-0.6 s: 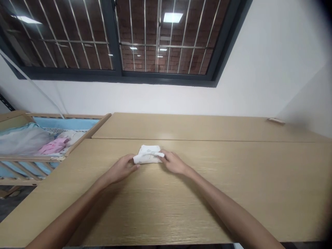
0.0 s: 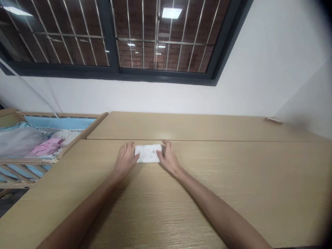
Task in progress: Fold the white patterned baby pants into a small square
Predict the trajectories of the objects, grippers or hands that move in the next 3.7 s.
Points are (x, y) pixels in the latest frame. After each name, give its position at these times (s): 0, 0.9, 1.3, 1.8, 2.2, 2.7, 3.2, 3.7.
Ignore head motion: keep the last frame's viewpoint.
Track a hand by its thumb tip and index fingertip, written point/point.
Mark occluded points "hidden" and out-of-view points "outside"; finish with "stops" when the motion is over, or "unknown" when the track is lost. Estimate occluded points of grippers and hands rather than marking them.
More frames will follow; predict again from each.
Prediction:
white patterned baby pants: (148, 154) (149, 154) (149, 152) (151, 150) (152, 161) (148, 159) (148, 153) (148, 159)
left hand: (138, 152)/(135, 143) (148, 165)/(143, 150) (147, 163)/(143, 148) (143, 154)/(144, 153) (144, 166)/(146, 160) (153, 173)/(153, 167) (160, 184)/(160, 175) (161, 184)/(158, 166)
right hand: (158, 150)/(161, 141) (151, 163)/(150, 149) (157, 161)/(152, 148) (155, 140)/(161, 129) (148, 150)/(151, 142) (143, 155)/(138, 144) (145, 169)/(136, 161) (147, 152)/(142, 144)

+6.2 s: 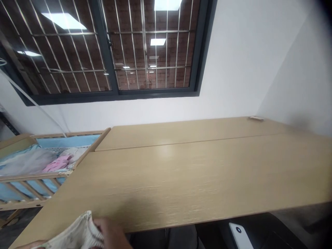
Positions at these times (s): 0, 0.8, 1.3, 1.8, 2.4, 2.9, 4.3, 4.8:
white patterned baby pants: (75, 236) (152, 192) (151, 183) (152, 177) (153, 172) (151, 174) (137, 174) (139, 182)
right hand: outside/(91, 222) (169, 155)/(166, 156) (166, 147)/(165, 147) (165, 145)/(164, 145) (165, 144)/(165, 145) (166, 144)/(165, 142) (113, 213)/(103, 199) (130, 170)/(128, 161)

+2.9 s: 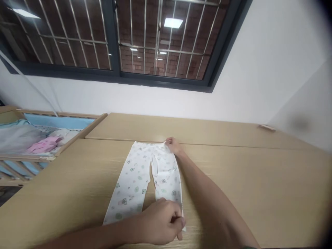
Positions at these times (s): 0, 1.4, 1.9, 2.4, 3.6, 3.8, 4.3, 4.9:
white patterned baby pants: (145, 176) (128, 176) (130, 184) (132, 183) (133, 198) (133, 193) (140, 172) (140, 170)
left hand: (183, 220)/(179, 231) (121, 241)/(126, 225) (128, 240)/(136, 219) (128, 232)/(137, 219) unknown
right hand: (166, 142)/(166, 140) (86, 232)/(79, 207) (121, 168)/(120, 157) (130, 149)/(129, 141) (147, 238)/(143, 240) (150, 218)/(146, 219) (147, 148)/(146, 151) (119, 198)/(110, 184)

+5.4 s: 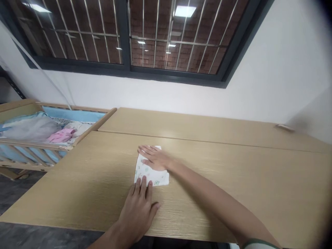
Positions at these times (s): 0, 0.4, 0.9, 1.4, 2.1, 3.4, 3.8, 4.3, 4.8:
white patterned baby pants: (150, 171) (151, 167) (152, 161) (153, 153) (154, 153) (155, 151) (155, 153) stops
left hand: (157, 202)/(151, 182) (145, 189)/(149, 184) (143, 167)/(143, 170) (146, 149)/(144, 142) (160, 164)/(157, 147) (144, 155)/(148, 151) (149, 157)/(147, 147) (157, 170)/(158, 163) (162, 183)/(162, 174)
right hand: (142, 161)/(138, 150) (149, 148)/(147, 139) (161, 184)/(156, 169) (160, 149)/(163, 147) (153, 163)/(151, 148) (162, 152)/(160, 143) (159, 142)/(162, 135) (157, 144)/(155, 139) (150, 163)/(143, 155)

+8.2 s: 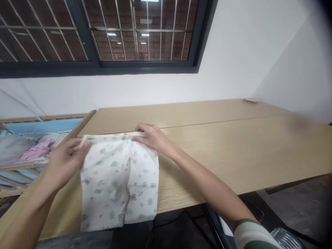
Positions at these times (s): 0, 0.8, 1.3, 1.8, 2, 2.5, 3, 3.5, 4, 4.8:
white patterned baby pants: (118, 178) (138, 170) (140, 162) (141, 162) (141, 160) (141, 158) (138, 158) (128, 166) (125, 168) (125, 166)
left hand: (89, 144)/(88, 145) (123, 137)/(122, 139) (125, 133)/(124, 134) (141, 135)/(138, 136) (177, 176)/(168, 177) (180, 183)/(175, 187) (165, 180)/(159, 188) (112, 190)/(107, 203) (112, 196)/(110, 193) (140, 209)/(133, 191)
right hand: (133, 137)/(135, 133) (152, 132)/(152, 133) (153, 126)/(153, 127) (155, 125)/(155, 127) (156, 125)/(156, 127) (156, 128)/(155, 128) (150, 122)/(152, 120) (127, 128)/(127, 124) (120, 128)/(122, 127) (113, 175)/(106, 164)

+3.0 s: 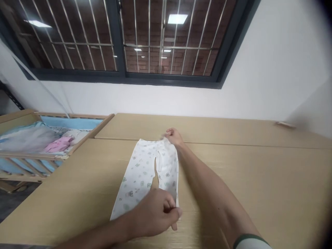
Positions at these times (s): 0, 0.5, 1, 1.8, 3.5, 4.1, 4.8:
white patterned baby pants: (149, 174) (137, 181) (134, 182) (134, 180) (153, 176) (155, 173) (159, 167)
left hand: (181, 212)/(173, 222) (119, 208)/(111, 223) (118, 215)/(116, 210) (145, 239)/(140, 213) unknown
right hand: (165, 134)/(167, 132) (141, 137)/(142, 133) (134, 137)/(137, 136) (122, 188)/(116, 173) (148, 148)/(144, 140) (154, 138)/(153, 138) (159, 155)/(158, 157)

